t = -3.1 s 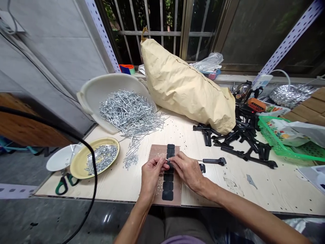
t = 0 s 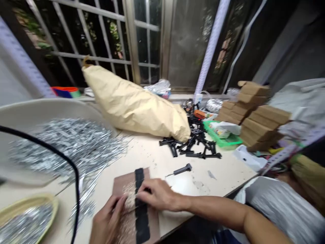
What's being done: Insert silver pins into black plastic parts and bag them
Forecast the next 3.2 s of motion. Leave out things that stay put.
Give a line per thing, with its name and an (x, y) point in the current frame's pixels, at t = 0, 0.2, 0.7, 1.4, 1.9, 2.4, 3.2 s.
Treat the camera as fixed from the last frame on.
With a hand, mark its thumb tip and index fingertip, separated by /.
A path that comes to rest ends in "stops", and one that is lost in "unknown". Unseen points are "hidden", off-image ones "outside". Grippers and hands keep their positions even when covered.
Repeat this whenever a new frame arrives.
black plastic part: (148, 192) (154, 192) (150, 193) (152, 193) (159, 190) (152, 194) (150, 193)
silver pin: (132, 196) (132, 198) (133, 200) (135, 199) (138, 199) (136, 201) (134, 199)
left hand: (129, 200)/(125, 205) (126, 197)/(128, 206) (126, 203)/(130, 199) (131, 201)/(136, 199) (134, 200)/(138, 202) (135, 199)/(137, 205) (129, 199)/(132, 202)
right hand: (139, 197)/(139, 197) (140, 196)/(141, 196) (141, 197)/(144, 202) (141, 196)/(144, 204) (144, 197)/(145, 199) (141, 198)/(142, 201) (141, 196)/(142, 201)

